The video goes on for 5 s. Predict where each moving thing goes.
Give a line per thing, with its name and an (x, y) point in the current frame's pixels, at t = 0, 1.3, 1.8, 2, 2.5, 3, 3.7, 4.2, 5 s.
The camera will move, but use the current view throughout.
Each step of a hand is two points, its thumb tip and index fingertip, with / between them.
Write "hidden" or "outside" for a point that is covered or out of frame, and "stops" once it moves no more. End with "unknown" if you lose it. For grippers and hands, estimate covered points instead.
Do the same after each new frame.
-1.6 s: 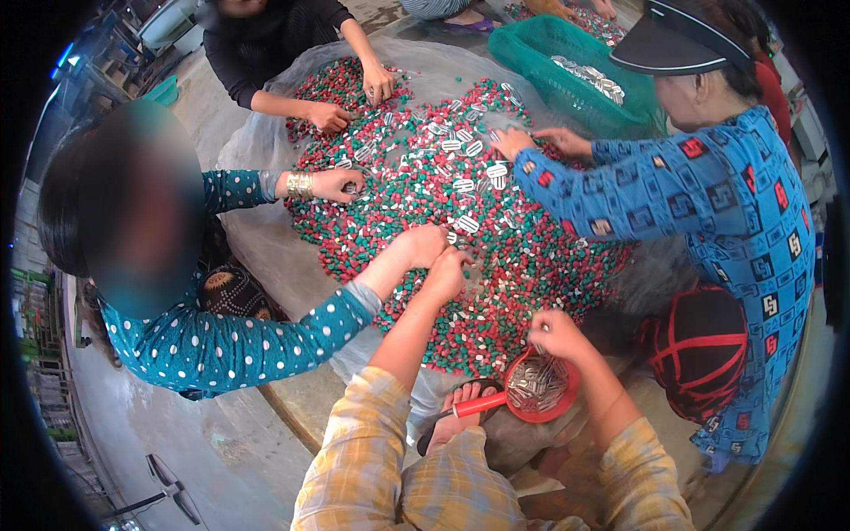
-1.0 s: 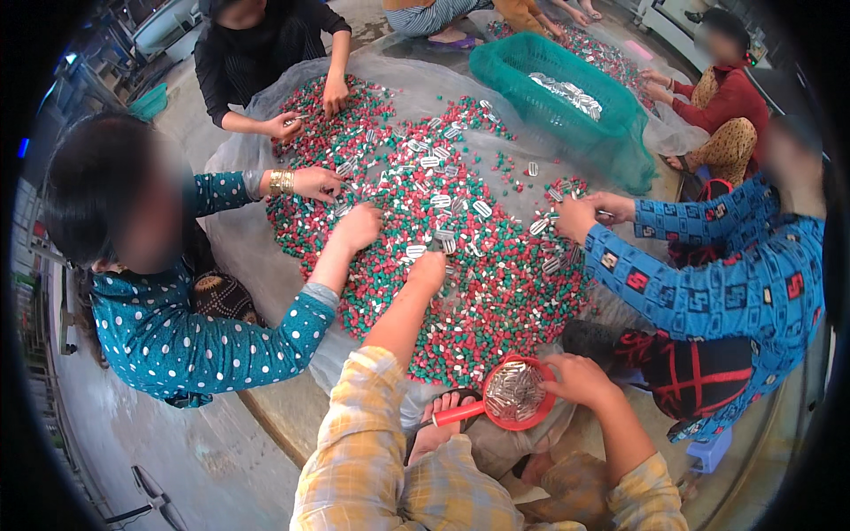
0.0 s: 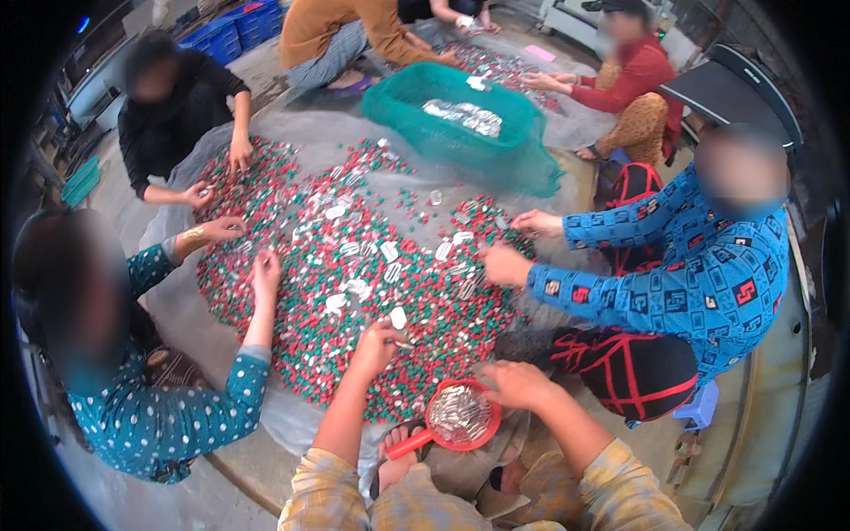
silver slotted metal buckle: hidden hidden hidden hidden hidden hidden (363, 347) (382, 364) hidden
left hand: (396, 342)/(403, 334) (372, 307)/(369, 287) (425, 382)/(432, 364) (383, 332)/(379, 313) (470, 330)/(474, 306) (450, 354)/(456, 334) (339, 353)/(342, 337) (381, 368)/(379, 361) (395, 406)/(399, 388)
right hand: (486, 398)/(485, 371) (494, 399)/(501, 373) (494, 404)/(503, 380) (494, 407)/(502, 383) (499, 412)/(508, 387) (504, 400)/(512, 378) (478, 396)/(483, 371) (485, 397)/(489, 370) (489, 392)/(495, 368)

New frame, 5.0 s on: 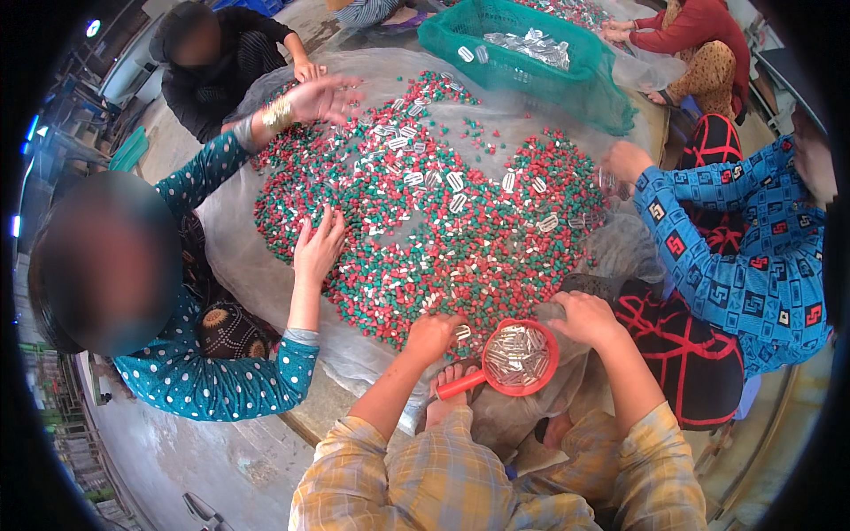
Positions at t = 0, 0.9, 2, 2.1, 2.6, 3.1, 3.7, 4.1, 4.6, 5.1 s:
silver slotted metal buckle: hidden hidden hidden hidden (489, 285) (489, 285) (489, 285) (489, 285) (493, 280) (519, 338)
silver slotted metal buckle: hidden hidden hidden hidden hidden hidden (444, 287) (426, 291) (405, 289) (423, 302)
left hand: (454, 340)/(459, 321) (505, 328)/(510, 311) (467, 214)/(453, 193) (472, 204)/(453, 179) (479, 296)/(481, 279) (494, 240)/(492, 220) (457, 307)/(441, 279) (422, 295)/(411, 278) (413, 294)/(406, 290) (429, 307)/(426, 294)
right hand: (552, 324)/(558, 300) (557, 326)/(562, 303) (567, 331)/(572, 307) (562, 330)/(566, 305) (569, 328)/(574, 304) (558, 329)/(563, 304) (554, 324)/(560, 300) (512, 304)/(518, 284) (495, 291)/(500, 279) (529, 353)/(528, 337)

